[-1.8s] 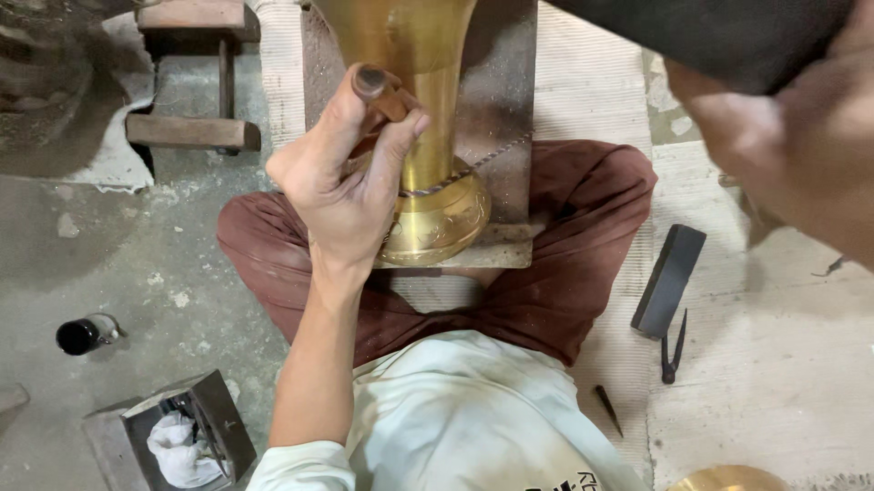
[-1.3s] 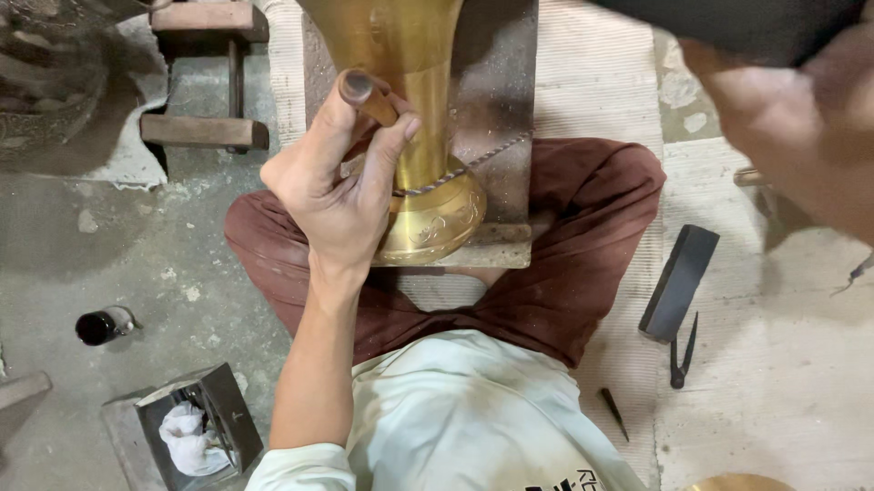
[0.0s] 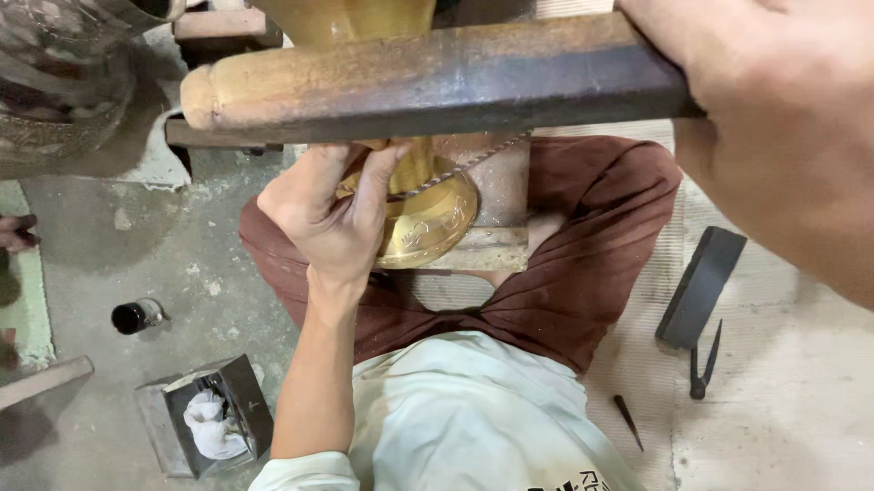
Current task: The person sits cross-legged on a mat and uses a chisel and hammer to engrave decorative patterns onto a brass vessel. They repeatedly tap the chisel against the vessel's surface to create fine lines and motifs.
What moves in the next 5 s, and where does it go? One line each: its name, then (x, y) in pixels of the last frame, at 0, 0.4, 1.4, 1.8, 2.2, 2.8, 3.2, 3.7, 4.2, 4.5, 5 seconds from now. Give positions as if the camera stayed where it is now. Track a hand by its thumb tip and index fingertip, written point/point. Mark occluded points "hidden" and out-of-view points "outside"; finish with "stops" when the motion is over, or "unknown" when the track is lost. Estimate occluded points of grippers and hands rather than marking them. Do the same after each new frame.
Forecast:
orange-handled engraving chisel: (378, 143) hidden hidden hidden (269, 131) (343, 51) (361, 55) (356, 39) (345, 44) (347, 66) (346, 68)
dark wooden striking bar: (457, 82) (426, 80) (467, 124) (424, 93) (521, 52) (631, 3) outside outside outside outside (855, 10)
left hand: (393, 135)/(371, 111) (389, 152)/(375, 141) (402, 164)/(385, 160) (415, 159)/(395, 149) (330, 117)/(282, 100) (381, 71)/(331, 12) (383, 79)/(337, 20) (381, 78)/(331, 30) (372, 76)/(323, 24) (379, 85)/(330, 35) (376, 89)/(322, 34)
right hand: (657, 110)/(649, 57) (661, 106)/(637, 44) (663, 135)/(667, 66) (682, 110)/(678, 56) (673, 134)/(702, 95) (690, 89)/(750, 42) (775, 75)/(781, 33) (770, 25)/outside (752, 27)/outside (735, 33)/outside (713, 53)/outside

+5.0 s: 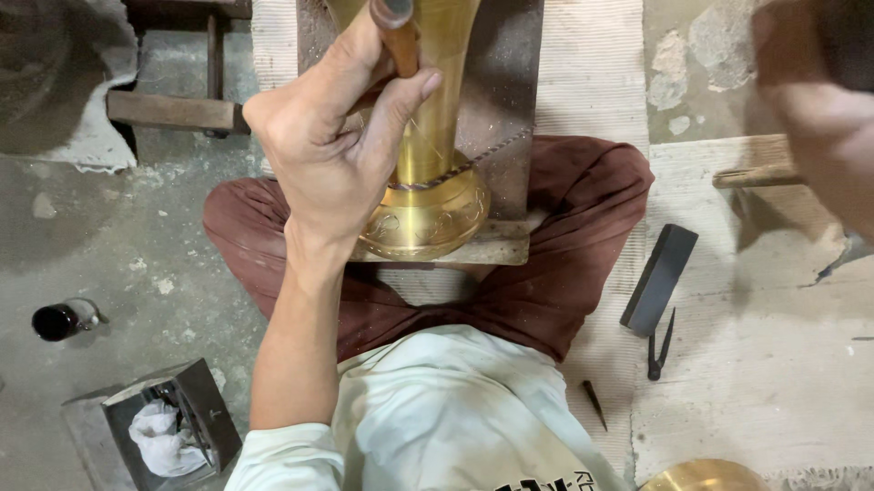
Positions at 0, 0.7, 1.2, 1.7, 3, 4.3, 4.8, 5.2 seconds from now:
orange-handled engraving chisel: (402, 45) (407, 83) (404, 96) (404, 97) (415, 128) hidden hidden hidden
dark wooden striking bar: (849, 38) (562, 39) (718, 63) (619, 63) (546, 65) (471, 66) (462, 87) (507, 121)
left hand: (422, 70)/(389, 7) (426, 85)/(399, 38) (424, 99)/(402, 60) (425, 103)/(406, 75) (429, 121)/(423, 98) (418, 141)/(407, 135) (419, 149)/(407, 143) (403, 136)/(390, 126)
right hand: (727, 65)/(731, 17) (715, 76)/(716, 29) (703, 86)/(703, 38) (696, 97)/(693, 48) (683, 124)/(676, 68) (670, 150)/(684, 100) (651, 136)/(668, 105) (668, 157)/(668, 113)

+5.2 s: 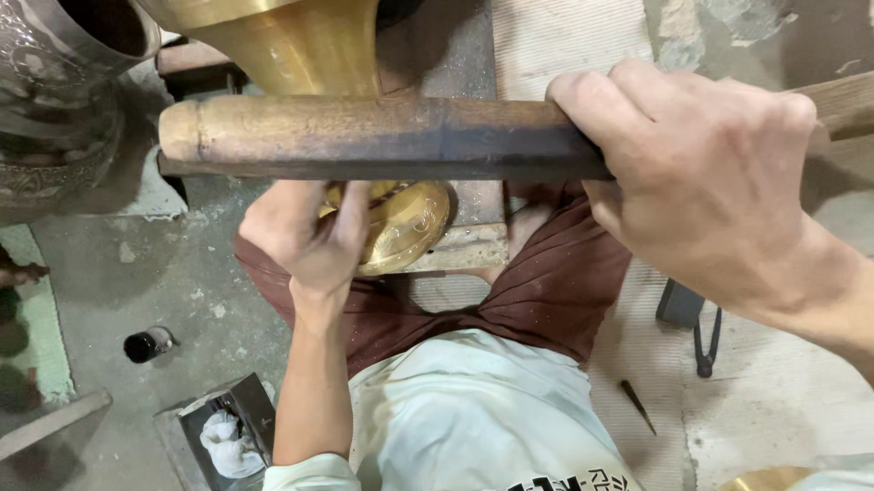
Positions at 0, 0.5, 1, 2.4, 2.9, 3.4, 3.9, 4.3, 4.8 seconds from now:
orange-handled engraving chisel: hidden (237, 158) (302, 113) (298, 147) (308, 136) (308, 121) (323, 139) (324, 134) (339, 134)
dark wooden striking bar: (417, 136) (664, 96) (530, 101) (523, 1) outside (670, 3) outside outside (649, 104)
left hand: (345, 162)/(325, 156) (277, 157)/(231, 137) (340, 133)/(283, 84) (321, 138)/(278, 118) (327, 138)/(286, 108) (340, 142)/(294, 101) (343, 162)/(307, 113) (346, 154)/(306, 109) (350, 166)/(324, 118)
right hand: (600, 144)/(574, 101) (452, 204)/(483, 197) (555, 195)/(580, 152) (701, 30)/outside (734, 35)/outside (777, 65)/outside (823, 148)/outside (799, 162)/(860, 114) (714, 214)/(736, 186)

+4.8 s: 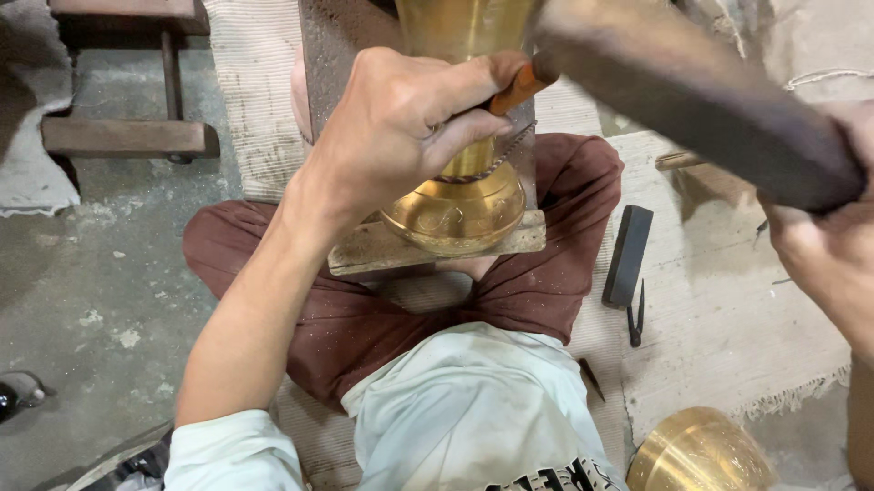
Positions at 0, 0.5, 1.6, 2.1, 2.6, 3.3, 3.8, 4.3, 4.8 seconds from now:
orange-handled engraving chisel: (513, 91) (532, 103) (531, 135) (526, 142) (518, 155) (497, 174) (451, 124) (565, 101) (573, 101)
dark wooden striking bar: (703, 106) (679, 135) (644, 150) (784, 199) (789, 189) (648, 188) (615, 173) (683, 151) (682, 157)
left hand: (502, 128)/(514, 70) (507, 131)/(535, 77) (510, 157)/(555, 114) (501, 158)/(550, 122) (494, 166)/(538, 141) (455, 160)/(502, 161) (444, 138)/(465, 113) (538, 133)/(591, 71) (553, 128)/(603, 82)
right hand: (754, 190)/(773, 168) (723, 211)/(757, 182) (663, 225)/(683, 220) (666, 219)/(701, 192) (659, 213)/(684, 198) (651, 221)/(668, 202) (646, 226)/(666, 208) (581, 233)/(614, 208) (594, 216)/(631, 191)

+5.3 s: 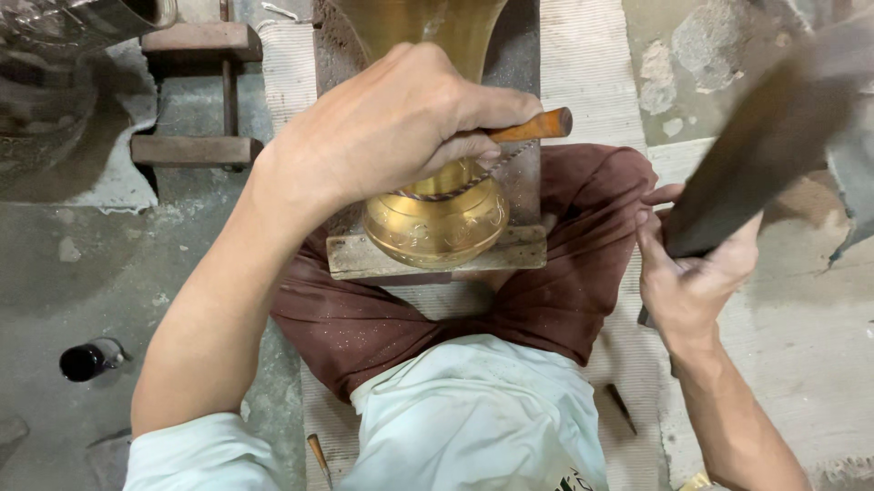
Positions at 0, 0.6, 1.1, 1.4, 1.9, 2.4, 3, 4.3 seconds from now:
orange-handled engraving chisel: (524, 128) (478, 110) (441, 110) (425, 117) (415, 132) (412, 146) hidden hidden
dark wooden striking bar: (758, 143) (643, 101) (640, 45) (578, 41) (533, 63) (528, 78) (545, 83) (527, 217)
left hand: (502, 154)/(545, 106) (471, 138)/(479, 83) (454, 133)/(436, 96) (447, 132)/(425, 98) (437, 136)/(410, 111) (433, 146)/(410, 126) (431, 155)/(409, 148) (445, 182)/(448, 182)
right hand: (653, 210)/(682, 188) (722, 162)/(744, 116) (760, 96)/(721, 30) (748, 69)/(684, 11) (746, 79)/outside (726, 65)/(655, 7) (727, 64)/(670, 20) (758, 148)/(728, 83)

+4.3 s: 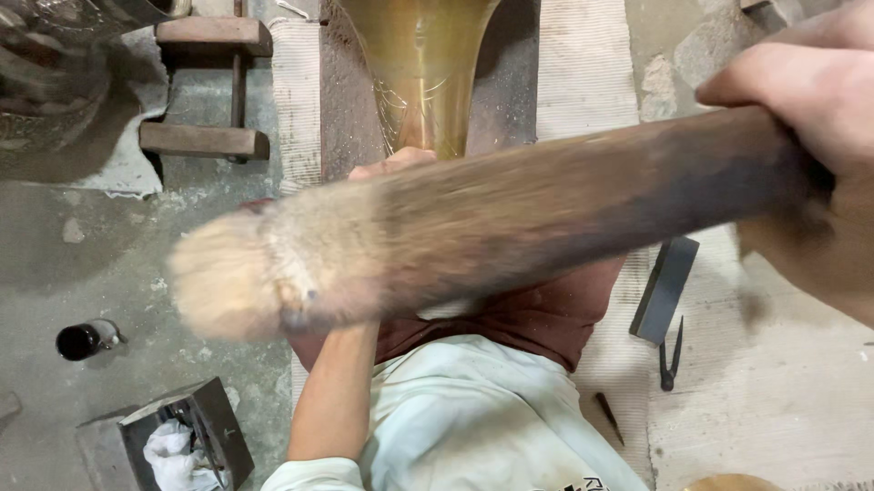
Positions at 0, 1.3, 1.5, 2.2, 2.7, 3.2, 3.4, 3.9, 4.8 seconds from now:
orange-handled engraving chisel: hidden (417, 121) (444, 129) (404, 125) (392, 132) (356, 154) (352, 158) (359, 162) (356, 195)
dark wooden striking bar: (512, 215) (674, 85) (622, 110) (715, 62) (614, 44) (428, 69) (394, 64) (381, 81) (476, 119)
left hand: (435, 177)/(437, 178) (430, 146)/(420, 85) (440, 153)/(442, 92) (423, 147)/(407, 93) (412, 146)/(392, 105) (392, 158)/(382, 155) (389, 160)/(372, 155) (388, 158)/(369, 151) (394, 171)/(380, 154)
right hand: (733, 158)/(703, 94) (667, 164)/(676, 116) (699, 167)/(724, 100) (710, 148)/(736, 108) (695, 93)/(656, 28) (639, 54)/(560, 0) (645, 63)/(566, 10) (640, 70)/(565, 10) (634, 105)/(568, 37)

